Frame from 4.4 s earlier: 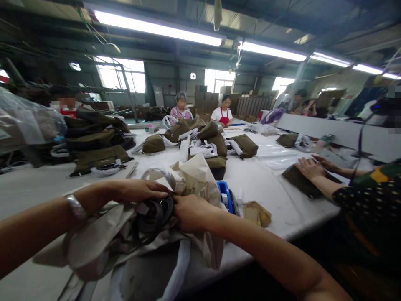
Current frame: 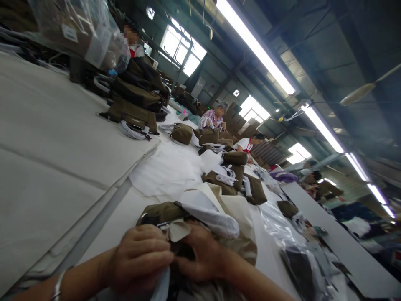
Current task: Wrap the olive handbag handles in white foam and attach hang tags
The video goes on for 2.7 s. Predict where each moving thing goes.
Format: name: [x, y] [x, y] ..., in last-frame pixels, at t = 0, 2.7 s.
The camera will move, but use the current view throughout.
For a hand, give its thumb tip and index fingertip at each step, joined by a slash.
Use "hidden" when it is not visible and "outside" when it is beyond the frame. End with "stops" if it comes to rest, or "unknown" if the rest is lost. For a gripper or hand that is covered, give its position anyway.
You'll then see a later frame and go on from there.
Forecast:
crumpled beige stuffing paper: [216, 238] [216, 258]
right hand: [171, 259]/[166, 246] [268, 273]/[236, 252]

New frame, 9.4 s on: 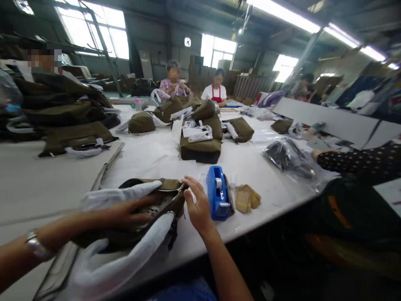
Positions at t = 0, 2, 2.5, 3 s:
olive handbag with foam-wrapped handles: [132, 222] [141, 215] [130, 234] [125, 241]
right hand: [186, 191]/[182, 180] [196, 182]/[196, 179] [166, 221]/[160, 214] [177, 199]/[175, 208]

